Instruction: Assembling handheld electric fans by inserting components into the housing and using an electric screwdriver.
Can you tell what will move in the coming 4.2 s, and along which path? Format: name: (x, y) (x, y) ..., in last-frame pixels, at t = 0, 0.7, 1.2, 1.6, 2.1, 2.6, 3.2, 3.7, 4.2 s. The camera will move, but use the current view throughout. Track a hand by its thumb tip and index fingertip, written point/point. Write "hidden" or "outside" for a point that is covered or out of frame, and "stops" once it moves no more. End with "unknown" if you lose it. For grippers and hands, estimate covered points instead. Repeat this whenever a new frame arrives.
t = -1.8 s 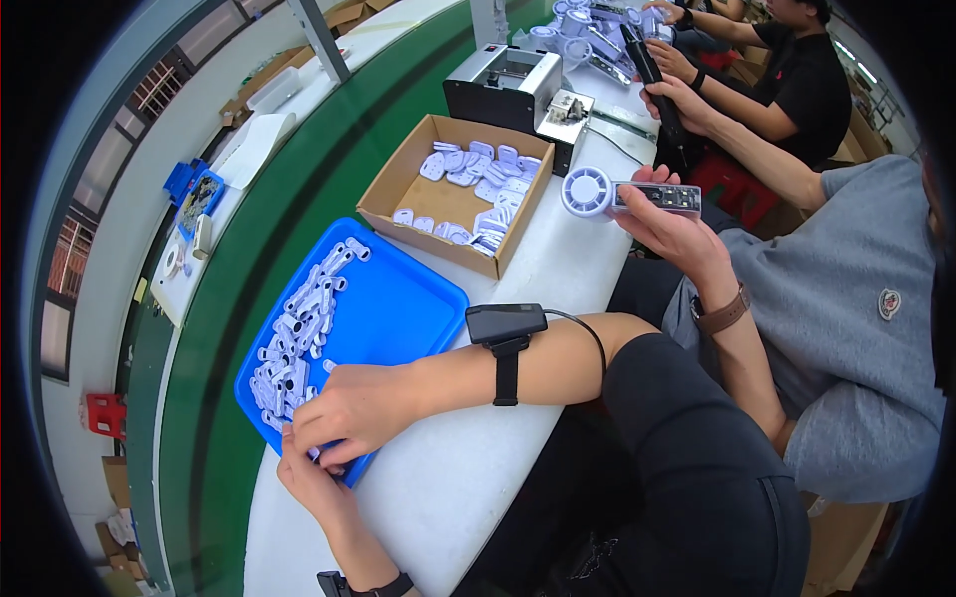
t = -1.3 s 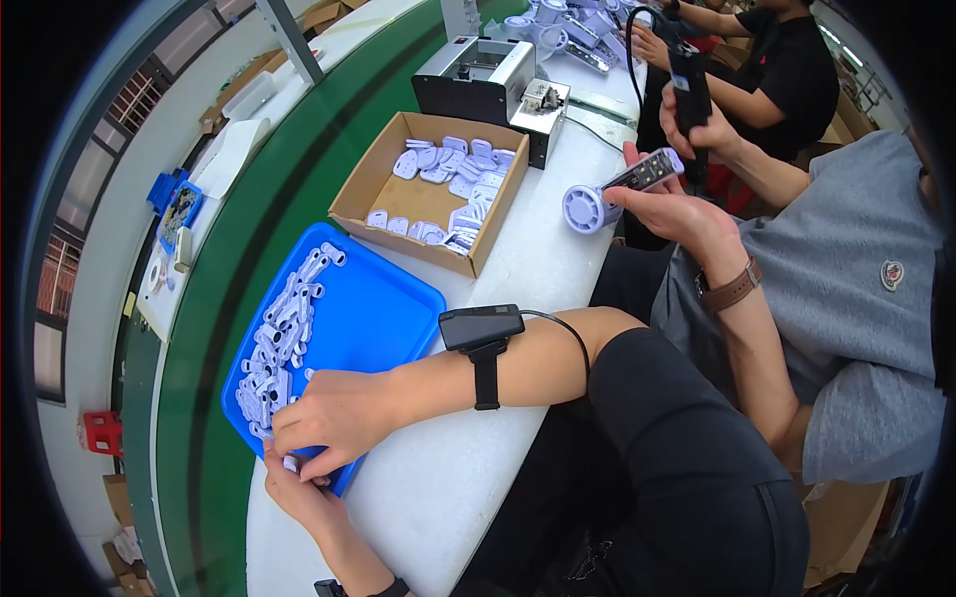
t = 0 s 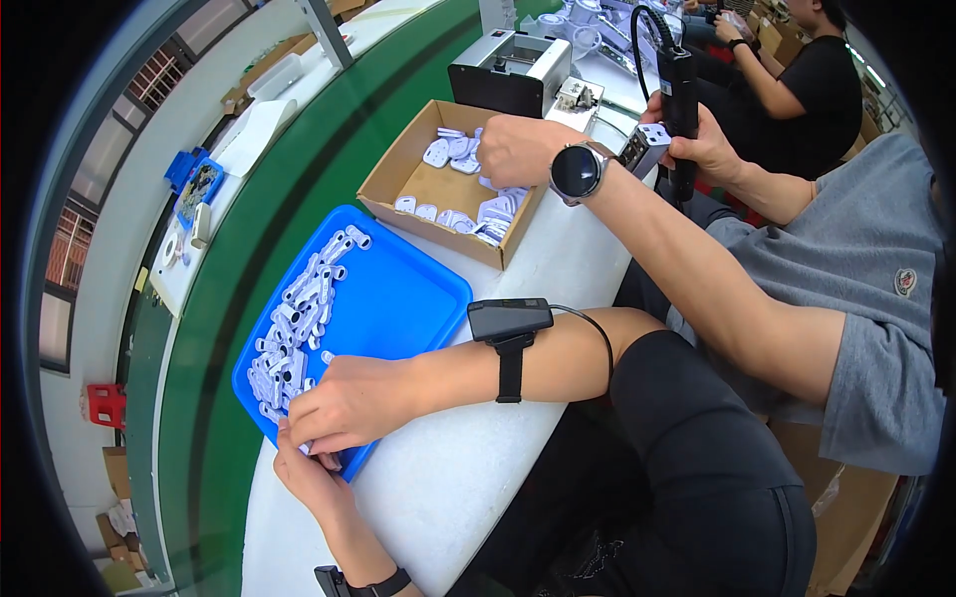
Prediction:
small oblong lavender plastic panel: (305, 448) (309, 442) (309, 441) (311, 442) (311, 442) (311, 430) (296, 393) (299, 404) (296, 402)
left hand: (274, 423)/(308, 435) (274, 424)/(300, 416) (276, 423)/(303, 415) (279, 423)/(305, 415) (280, 424)/(304, 414) (283, 420)/(303, 407) (286, 412)/(288, 399) (293, 410)/(284, 397) (294, 408)/(285, 396)
right hand: (318, 462)/(309, 441) (320, 459)/(302, 443) (319, 455)/(304, 442) (319, 455)/(305, 443) (320, 453)/(304, 440) (322, 436)/(305, 424) (308, 403)/(299, 385) (320, 411)/(311, 398) (314, 400)/(299, 389)

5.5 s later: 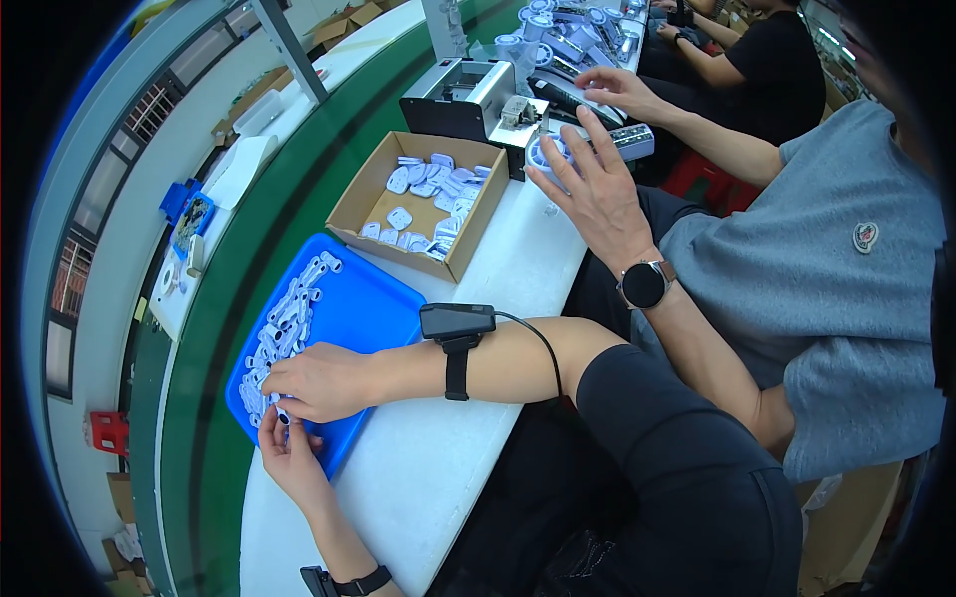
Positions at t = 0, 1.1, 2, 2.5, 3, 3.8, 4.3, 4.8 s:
small oblong lavender plastic panel: (279, 407) (277, 410) (279, 411) (280, 410) (279, 407) (322, 415) (317, 407) (330, 418)
left hand: (291, 416)/(277, 405) (286, 418)/(271, 408) (288, 415)/(272, 404) (289, 416)/(278, 409) (292, 414)/(279, 408) (349, 410)/(333, 405) (343, 396)/(326, 393) (349, 407)/(340, 407)
right hand: (284, 408)/(272, 395) (294, 409)/(275, 401) (295, 410)/(273, 402) (291, 410)/(272, 400) (294, 409)/(274, 393) (322, 347)/(314, 340) (332, 321)/(315, 315) (321, 362)/(303, 340)

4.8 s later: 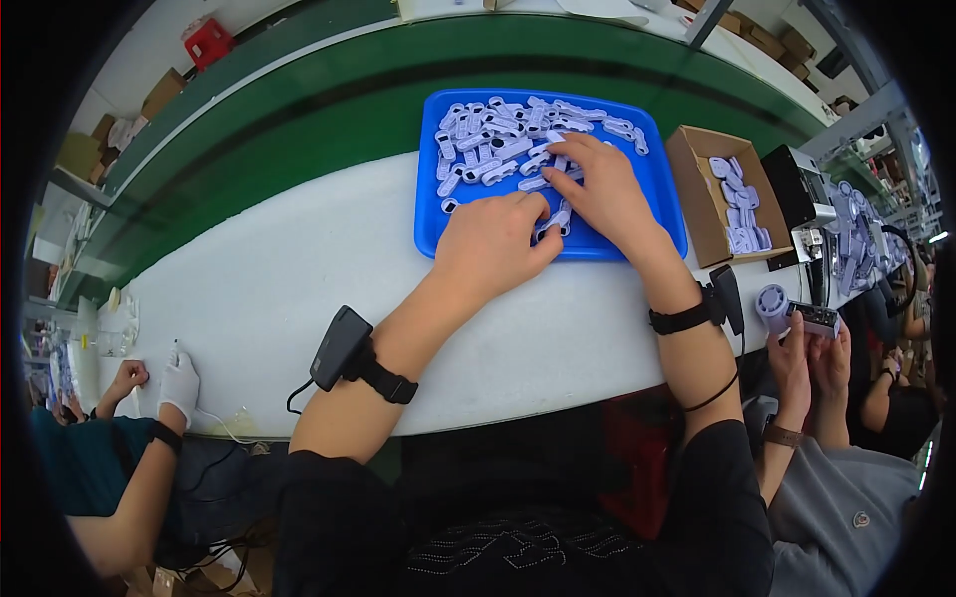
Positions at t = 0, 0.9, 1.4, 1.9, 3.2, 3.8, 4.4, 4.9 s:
square lavender end cap: hidden hidden hidden (775, 288) (820, 327) (820, 313) (818, 314) (837, 303)
left hand: (551, 233)/(537, 224) (536, 226)/(535, 202) (531, 219)/(534, 198) (617, 247)/(629, 215) (808, 332)/(824, 313) (813, 320)/(823, 305) (813, 319)/(819, 301) (606, 256)/(591, 255)
right hand: (553, 178)/(560, 149) (693, 184)/(695, 178) (691, 191)/(689, 193) (766, 289)/(783, 272) (808, 335)/(825, 326) (662, 408)/(688, 404) (663, 404)/(683, 398) (672, 317)/(683, 305)

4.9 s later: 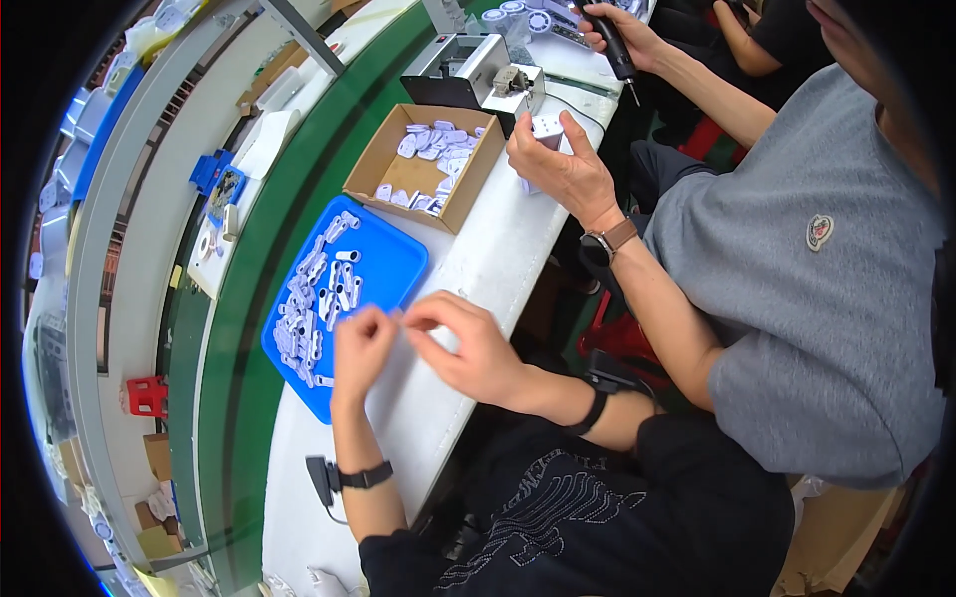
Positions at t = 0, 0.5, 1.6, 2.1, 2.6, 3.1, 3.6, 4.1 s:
left hand: (396, 318)/(394, 324) (426, 389)/(423, 369) (425, 400)/(428, 388) unknown
right hand: (414, 336)/(410, 324) (164, 388)/(155, 380) (176, 338)/(172, 331) (176, 341)/(175, 337) (179, 349)/(179, 344) (180, 352)/(182, 349) stops

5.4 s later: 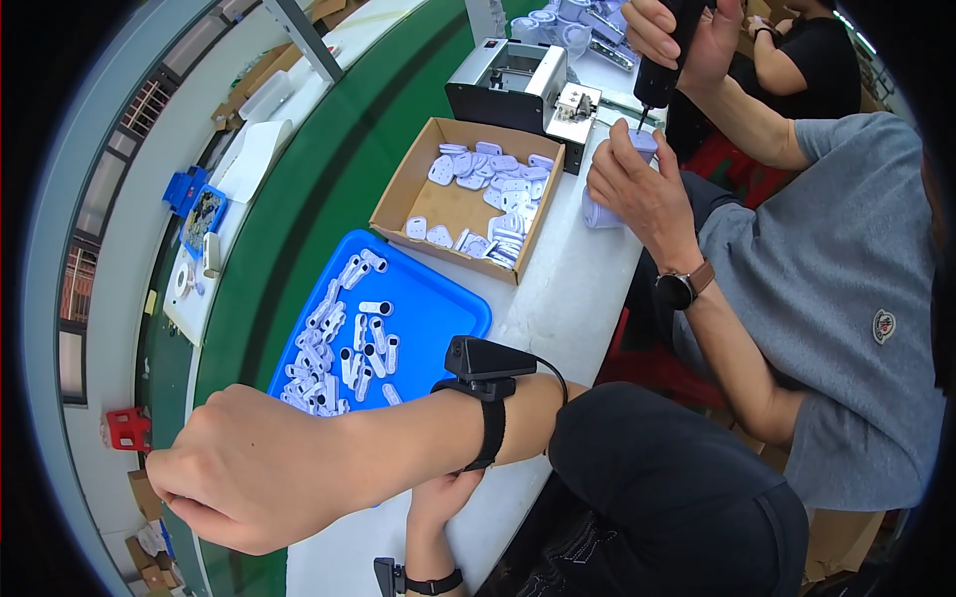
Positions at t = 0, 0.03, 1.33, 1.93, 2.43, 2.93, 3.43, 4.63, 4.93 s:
left hand: (475, 458)/(473, 447) (476, 458)/(474, 446) (491, 418)/(485, 425) (498, 424)/(484, 433) (500, 423)/(483, 435) (498, 440)/(478, 455) (487, 444)/(469, 463) (486, 445)/(469, 462) (485, 455)/(479, 467)

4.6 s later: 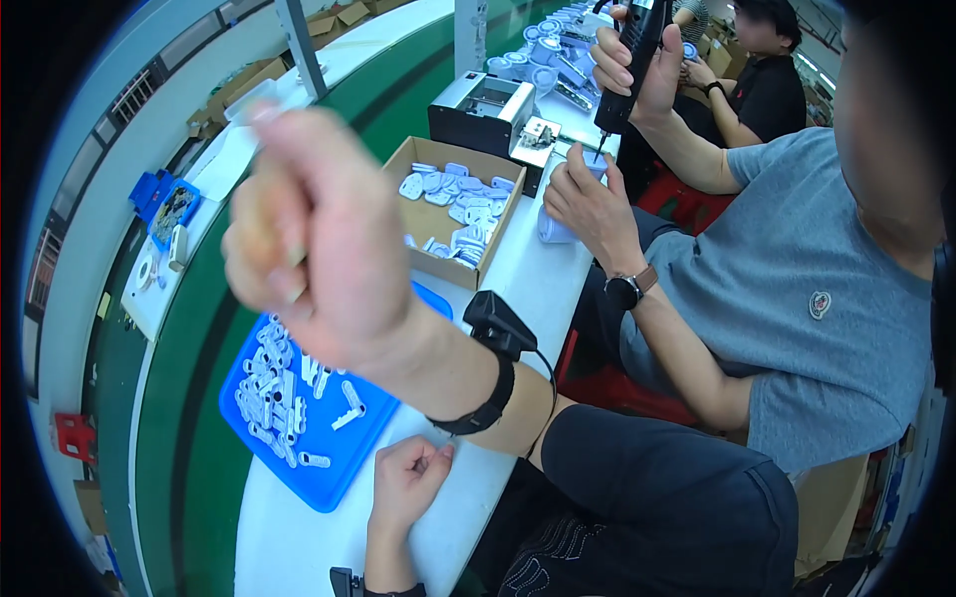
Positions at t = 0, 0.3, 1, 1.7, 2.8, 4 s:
right hand: (341, 86)/(314, 237) (145, 413)/(201, 419) (161, 396)/(198, 417) (169, 388)/(202, 415) (540, 231)/(499, 253) (470, 429)/(469, 390)

